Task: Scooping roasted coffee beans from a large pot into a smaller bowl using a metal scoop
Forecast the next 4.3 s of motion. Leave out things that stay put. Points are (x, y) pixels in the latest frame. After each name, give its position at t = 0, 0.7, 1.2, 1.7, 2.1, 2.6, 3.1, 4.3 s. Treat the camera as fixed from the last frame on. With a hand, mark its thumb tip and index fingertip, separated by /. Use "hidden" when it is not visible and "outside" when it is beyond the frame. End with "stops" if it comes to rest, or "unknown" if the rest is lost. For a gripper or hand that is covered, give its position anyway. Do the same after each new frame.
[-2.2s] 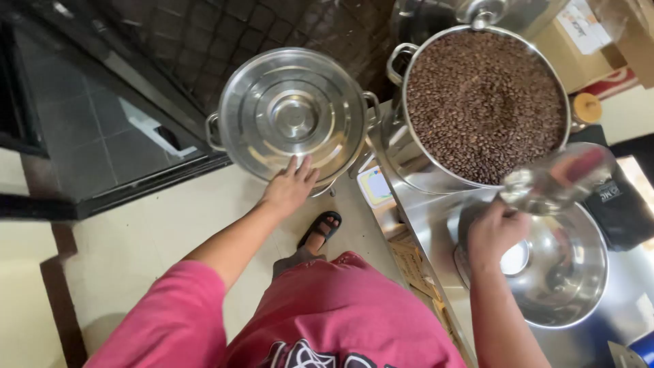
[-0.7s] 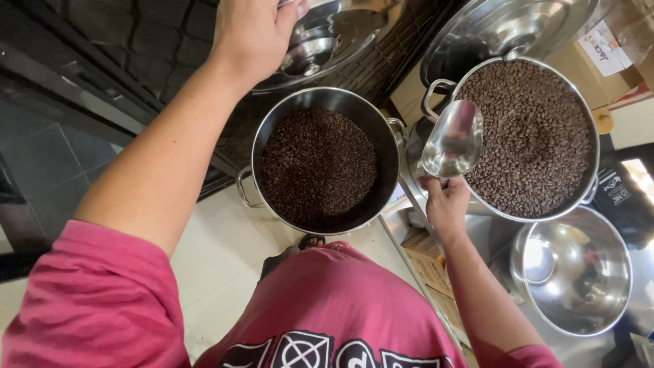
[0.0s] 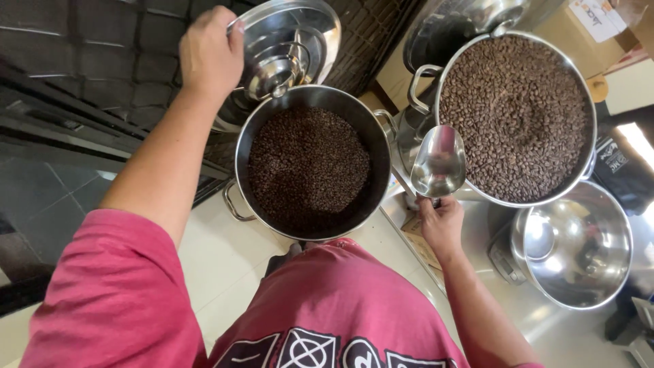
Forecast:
metal scoop: (438, 164) (622, 141) (547, 127) (585, 137) (538, 135) (556, 126) (569, 134) (604, 250)
steel pot lid: (274, 67) (291, 70) stops
left hand: (240, 25)/(237, 29) (336, 206)/(337, 195) (341, 243)/(343, 231) (354, 240)/(354, 225) (423, 172)/(426, 150) (467, 100)/(465, 69) (465, 99)/(465, 73) (485, 122)/(474, 99)
right hand: (422, 197)/(423, 210) (641, 174)/(651, 175) (560, 157)/(560, 152) (610, 143)/(603, 144) (562, 144)/(555, 139) (582, 159)/(579, 149) (590, 172)/(587, 162) (636, 279)/(635, 270)

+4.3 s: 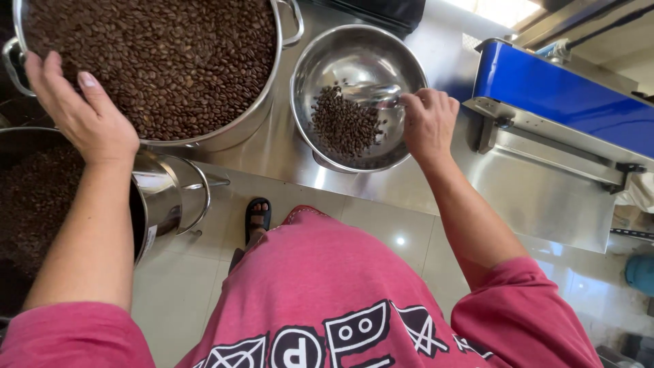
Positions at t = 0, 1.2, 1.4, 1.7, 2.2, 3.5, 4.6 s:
metal scoop: (370, 96) (186, 9) (192, 13) (202, 6) (357, 74) (199, 25) (228, 2)
left hand: (79, 76)/(56, 54) (87, 77)/(71, 57) (87, 78)/(69, 57) (86, 77)/(69, 58) (75, 76)/(67, 58) (160, 87)/(152, 64) (156, 84)/(150, 66)
right hand: (410, 103)/(402, 96) (231, 21)/(230, 14) (236, 29)/(238, 20) (252, 30)/(249, 20) (390, 91)/(392, 86) (235, 25)/(235, 19) (284, 30)/(283, 20)

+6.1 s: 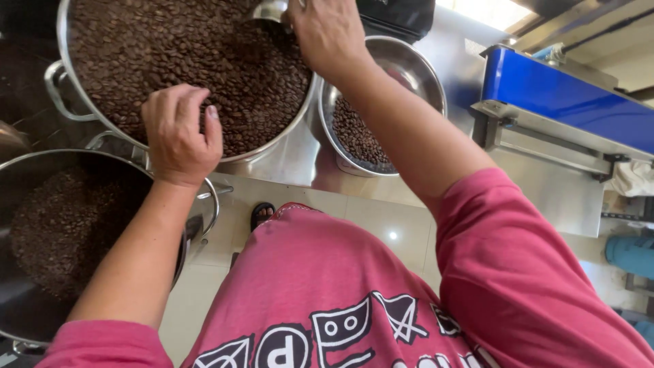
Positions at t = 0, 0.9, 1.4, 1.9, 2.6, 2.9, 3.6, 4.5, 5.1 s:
metal scoop: hidden (261, 46) (262, 46) (266, 34) (396, 102) (391, 124) hidden (256, 53) (269, 46)
left hand: (211, 107)/(206, 93) (209, 107)/(200, 85) (207, 107)/(200, 86) (208, 106)/(201, 88) (210, 107)/(203, 92) (210, 108)/(203, 93) (205, 107)/(201, 93) (208, 109)/(207, 94) (230, 157)/(238, 146)

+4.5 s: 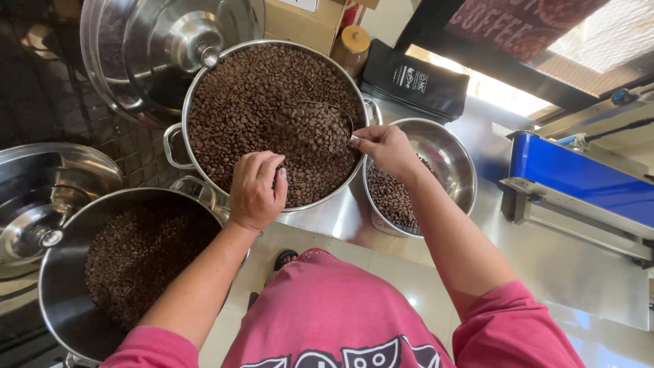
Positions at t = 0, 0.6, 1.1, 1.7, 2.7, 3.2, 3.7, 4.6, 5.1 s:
metal scoop: (320, 127) (332, 123) (339, 122) (425, 176) (439, 180) (416, 147) (334, 98) (318, 118) (313, 123)
left hand: (282, 169)/(283, 157) (292, 208)/(299, 199) (280, 265)/(282, 261) (327, 238)/(330, 234) (371, 185)/(373, 181) (366, 184)/(367, 181) (261, 170)/(249, 140) (191, 128)/(176, 114) (191, 128)/(179, 114)
right hand: (355, 143)/(356, 138) (365, 147)/(365, 139) (376, 146)/(374, 139) (454, 192)/(455, 183) (467, 196)/(468, 188) (452, 165)/(452, 154) (362, 105)/(359, 102) (354, 134)/(354, 127) (346, 140)/(345, 132)

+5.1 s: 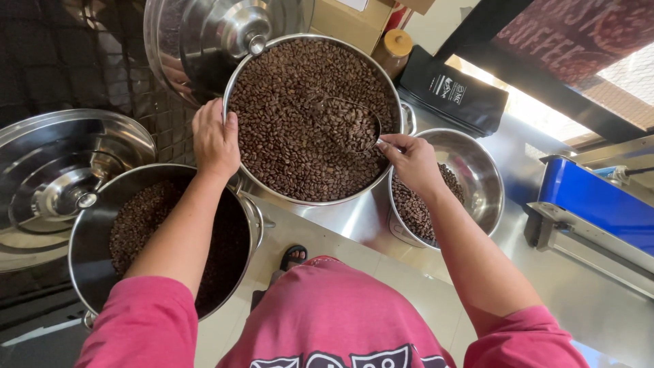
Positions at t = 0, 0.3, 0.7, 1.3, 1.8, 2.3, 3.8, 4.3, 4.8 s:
metal scoop: (349, 124) (351, 124) (393, 124) (466, 191) (475, 205) (477, 209) (474, 203) (474, 202) (470, 199)
left hand: (232, 114)/(222, 99) (237, 114)/(222, 97) (273, 131)/(250, 97) (381, 184)/(370, 153) (376, 179)/(366, 155) stops
right hand: (381, 144)/(381, 136) (383, 144)/(381, 138) (424, 153)/(422, 144) (493, 208)/(493, 205) (502, 221)/(501, 219) (505, 225)/(502, 223) (501, 221)/(500, 220) (500, 219)/(499, 217) (501, 219)/(500, 213)

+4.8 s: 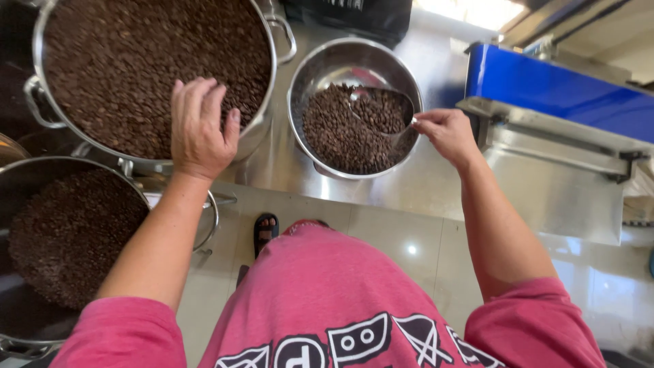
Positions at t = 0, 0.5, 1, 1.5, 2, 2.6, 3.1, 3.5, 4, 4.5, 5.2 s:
metal scoop: (382, 110) (293, 52) (223, 23) (86, 153) (130, 200) (97, 240) (86, 244) (86, 245) (87, 248) (95, 237) (176, 151)
left hand: (237, 110)/(225, 87) (237, 111)/(228, 89) (129, 202)/(125, 185) (26, 302)/(8, 295) (26, 298)/outside (34, 297)/(1, 282) (27, 298)/(2, 282) (23, 299)/(7, 285) (25, 299)/(10, 285) (30, 297)/(13, 285) (86, 189)/(67, 164)
right hand: (417, 123)/(416, 118) (336, 65)/(335, 56) (278, 43)/(266, 30) (162, 149)/(139, 140) (144, 200)/(152, 193) (122, 237)/(130, 227) (119, 241)/(125, 228) (119, 247)/(125, 233) (124, 247)/(127, 233) (137, 239)/(138, 226) (228, 170)/(227, 159)

